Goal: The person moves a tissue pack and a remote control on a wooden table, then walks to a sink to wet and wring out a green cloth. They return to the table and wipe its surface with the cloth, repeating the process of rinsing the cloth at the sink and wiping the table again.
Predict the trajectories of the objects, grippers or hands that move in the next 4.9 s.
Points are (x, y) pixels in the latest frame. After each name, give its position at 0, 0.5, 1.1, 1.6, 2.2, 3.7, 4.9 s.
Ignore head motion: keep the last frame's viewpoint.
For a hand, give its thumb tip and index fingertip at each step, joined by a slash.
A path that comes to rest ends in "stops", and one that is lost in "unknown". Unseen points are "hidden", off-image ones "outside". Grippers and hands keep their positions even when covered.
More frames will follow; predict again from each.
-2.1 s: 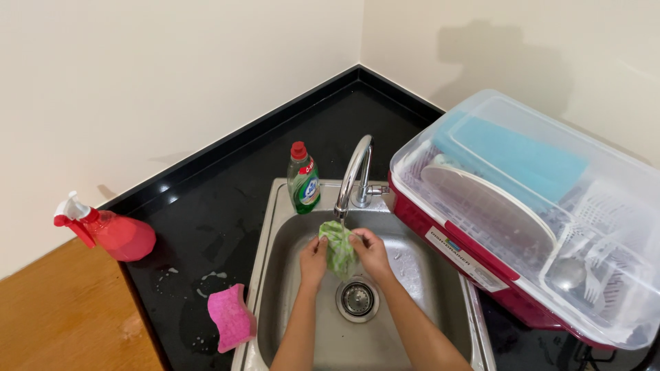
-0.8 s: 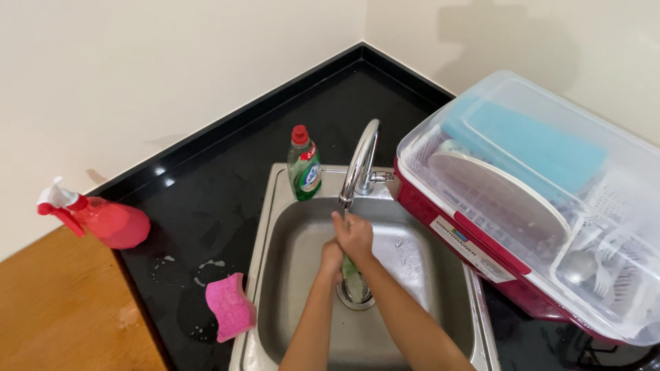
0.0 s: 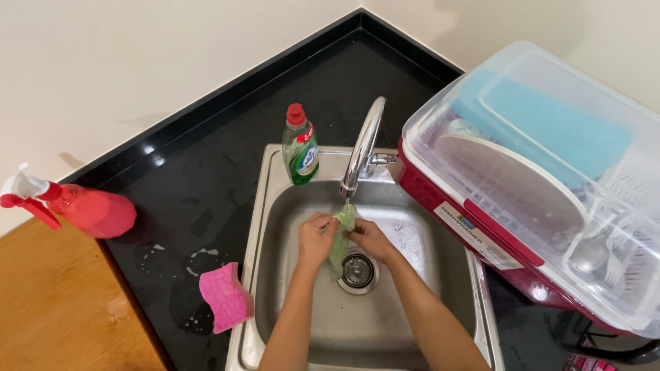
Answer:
green striped cloth: (341, 237) (360, 237) (347, 246) (339, 225) (352, 226) (344, 242) (352, 237)
left hand: (336, 219)/(335, 217) (337, 219)/(349, 221) (348, 204)/(352, 209) (319, 214)/(324, 213) (342, 218)/(330, 197) (336, 219)/(345, 220) (351, 208)/(346, 207)
right hand: (345, 234)/(341, 225) (348, 213)/(347, 215) (352, 222)/(353, 210) (351, 208)/(345, 206) (357, 203)/(368, 207) (340, 202)/(346, 214) (380, 179)/(398, 159)

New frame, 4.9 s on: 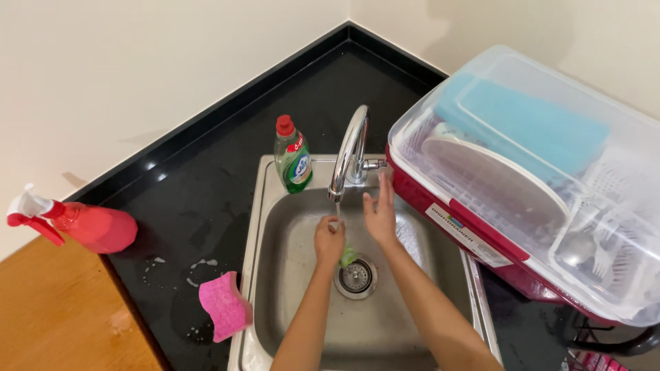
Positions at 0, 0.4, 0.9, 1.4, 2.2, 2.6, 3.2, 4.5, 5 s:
green striped cloth: (344, 253) (347, 245) (344, 241) (345, 279) (373, 276) (373, 291) (367, 266) outside outside
chrome tap handle: (377, 164) (376, 168) (369, 180) (369, 180) (369, 180) (369, 180) (369, 180) hidden hidden
left hand: (341, 224)/(336, 223) (353, 224)/(345, 228) (332, 228)/(337, 234) (342, 255)/(348, 267) (364, 272)/(348, 256) (379, 277)/(373, 273) (361, 253)/(368, 267) outside outside
right hand: (366, 193)/(382, 173) (367, 186)/(387, 159) (345, 221)/(337, 233) (334, 260)/(339, 269) (373, 267)/(377, 267) (370, 256)/(359, 255) (363, 256)/(367, 263) outside outside

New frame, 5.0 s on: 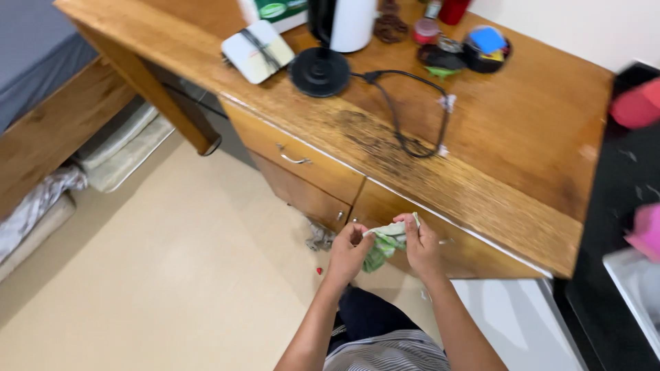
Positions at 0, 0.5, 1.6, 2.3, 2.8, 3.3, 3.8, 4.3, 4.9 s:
green striped cloth: (384, 243) (333, 173) (235, 40) (257, 31) (257, 14) (276, 22) (279, 3) (296, 18) (280, 7)
white and green tissue pack: (276, 10) (276, 10) (276, 10) (276, 10) (276, 10) outside (331, 13) stops
left hand: (373, 234)/(368, 235) (322, 171)/(320, 167) (209, 29)/(211, 29) (232, 40)/(237, 28) (239, 20)/(244, 10) (248, 32)/(258, 26) (250, 15)/(254, 15) (253, 4)/outside (258, 24)/(268, 11)
right hand: (407, 218)/(396, 222) (337, 152)/(340, 149) (271, 33)/(276, 34) (259, 31)/(287, 30) (276, 11)/(277, 1) (297, 20)/(305, 14) (286, 14)/(299, 2) (303, 10)/(315, 6) (284, 9)/(282, 1)

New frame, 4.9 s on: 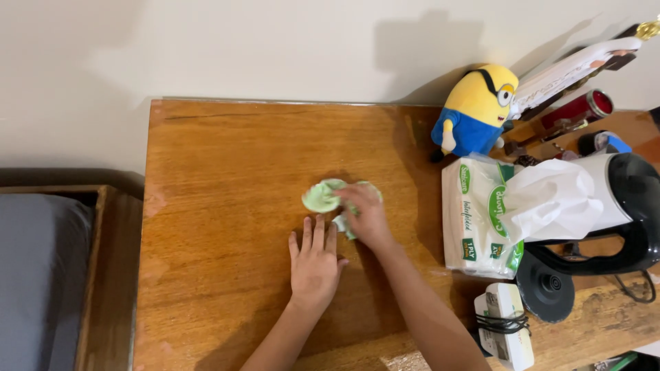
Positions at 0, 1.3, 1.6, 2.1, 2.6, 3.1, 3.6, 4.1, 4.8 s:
green striped cloth: (338, 202) (407, 139) (359, 140) (397, 136) (341, 173) (367, 175) (401, 217) (388, 198) (414, 174)
left hand: (346, 262)/(331, 224) (340, 269)/(335, 223) (342, 270)/(336, 222) (343, 270)/(339, 222) (342, 265)/(328, 215) (339, 266)/(313, 210) (337, 256)/(308, 211) (334, 273)/(303, 218) (312, 240)/(303, 219)
right hand: (345, 203)/(338, 193) (391, 135)/(416, 124) (351, 145)/(346, 131) (390, 123)/(412, 112) (365, 173)/(357, 159) (359, 194)/(360, 171) (390, 193)/(399, 188) (369, 208)/(383, 189) (400, 180)/(405, 161)

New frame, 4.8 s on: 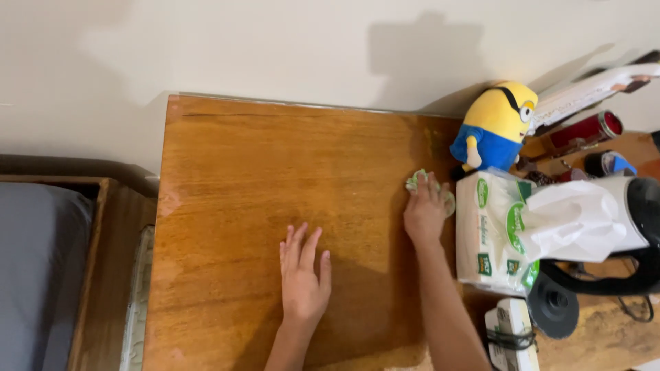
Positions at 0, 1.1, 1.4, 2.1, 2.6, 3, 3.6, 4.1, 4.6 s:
green striped cloth: (427, 190) (312, 171) (381, 132) (359, 125) (262, 162) (292, 109) (277, 111) (262, 114) (221, 183)
left hand: (325, 253)/(317, 230) (316, 243)/(310, 222) (305, 232)/(298, 211) (279, 217)/(270, 198) (264, 216)/(254, 199) (262, 216)/(252, 199) (258, 216)/(247, 198) (253, 213)/(238, 196) (237, 216)/(212, 196)
right hand: (413, 195)/(419, 177) (329, 172)/(315, 156) (381, 143)/(390, 122) (355, 132)/(359, 117) (282, 164)/(263, 159) (295, 121)/(285, 103) (283, 121)/(274, 105) (268, 116)/(260, 96) (233, 191)/(211, 195)

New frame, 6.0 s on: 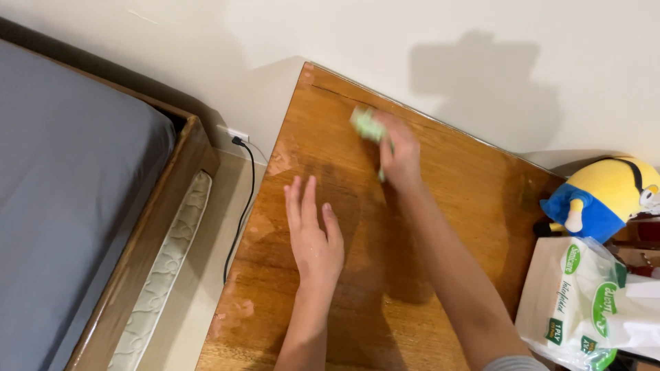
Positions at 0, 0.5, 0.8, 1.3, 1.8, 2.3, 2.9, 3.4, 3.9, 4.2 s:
green striped cloth: (370, 130) (304, 214) (405, 161) (358, 268) (420, 281) (484, 262) (399, 244) (329, 270) (308, 294) (424, 290)
left hand: (324, 206)/(310, 177) (321, 280)/(307, 246) (310, 305)/(289, 271) (312, 329)/(298, 296) (338, 347)/(324, 314) (344, 352)/(337, 319) outside/(317, 347) outside/(310, 351) outside/(306, 367) outside
right hand: (382, 135)/(374, 116) (317, 220)/(295, 218) (403, 171)/(400, 152) (371, 271)/(362, 258) (403, 298)/(426, 277) (474, 272)/(494, 257) (417, 255)/(407, 239) (344, 280)/(321, 274) (326, 304)/(303, 294) (438, 304)/(442, 283)

